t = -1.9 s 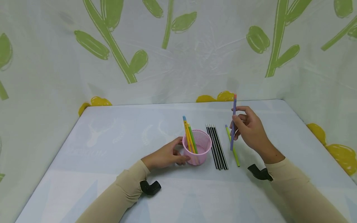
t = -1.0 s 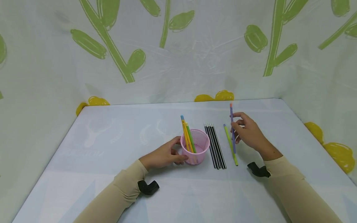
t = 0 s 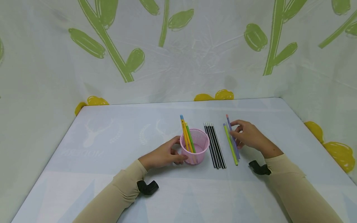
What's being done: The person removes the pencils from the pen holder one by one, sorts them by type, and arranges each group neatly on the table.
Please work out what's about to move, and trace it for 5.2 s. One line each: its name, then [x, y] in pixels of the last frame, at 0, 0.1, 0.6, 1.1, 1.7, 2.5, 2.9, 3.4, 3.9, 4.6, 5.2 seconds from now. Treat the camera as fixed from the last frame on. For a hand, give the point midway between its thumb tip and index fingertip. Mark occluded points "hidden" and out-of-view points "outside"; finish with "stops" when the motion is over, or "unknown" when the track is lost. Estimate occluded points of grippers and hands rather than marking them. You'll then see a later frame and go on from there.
purple pencil with pink eraser: [233, 136] [233, 138] [233, 142] stops
right hand: [229, 130] [229, 131] [229, 134] [228, 135] [228, 136] [226, 134] [218, 125] [198, 126] [190, 130] [186, 132] [191, 131]

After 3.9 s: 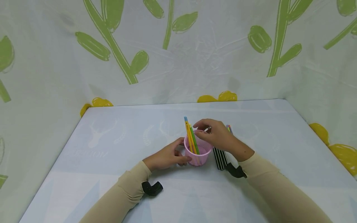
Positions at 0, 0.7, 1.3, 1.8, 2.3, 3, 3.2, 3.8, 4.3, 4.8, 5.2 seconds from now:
green pen with pale cap: [195, 139] [195, 139] [199, 138] [204, 125] [234, 112] [239, 126] [240, 128] [243, 137] [241, 141] stops
right hand: [194, 131] [190, 133] [195, 133] [205, 121] [239, 106] [239, 111] [238, 112] [240, 122] [236, 130] [234, 133] [234, 133]

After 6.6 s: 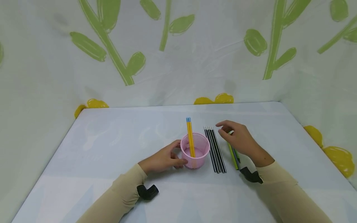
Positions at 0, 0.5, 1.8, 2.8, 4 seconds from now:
yellow pencil with blue eraser: [192, 138] [192, 138] [192, 137] [196, 137] [202, 129]
right hand: [216, 129] [200, 129] [189, 136] [193, 133] [200, 123]

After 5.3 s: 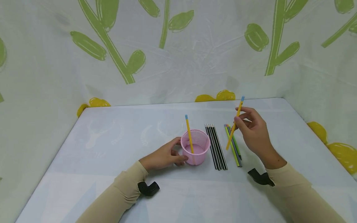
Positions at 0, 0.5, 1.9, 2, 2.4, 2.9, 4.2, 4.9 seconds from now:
yellow pencil with blue eraser: [235, 123] [236, 126] [240, 135] [241, 135] [240, 139] [240, 143] stops
right hand: [235, 114] [235, 115] [237, 124] [237, 125] [236, 129] [235, 133] stops

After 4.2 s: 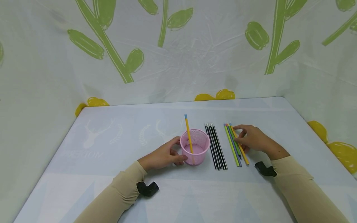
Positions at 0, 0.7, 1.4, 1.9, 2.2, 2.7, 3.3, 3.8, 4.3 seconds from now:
yellow pencil with blue eraser: [239, 144] [238, 144] [234, 137] stops
right hand: [233, 134] [232, 133] [211, 128] [197, 128] [192, 127] [187, 131] [187, 132] [188, 132] [190, 131]

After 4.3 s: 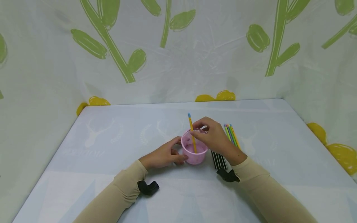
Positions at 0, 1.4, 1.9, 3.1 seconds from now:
yellow pencil with blue eraser: [192, 133] [221, 119] [227, 126] [239, 134]
right hand: [191, 131] [221, 111] [225, 117] [235, 123]

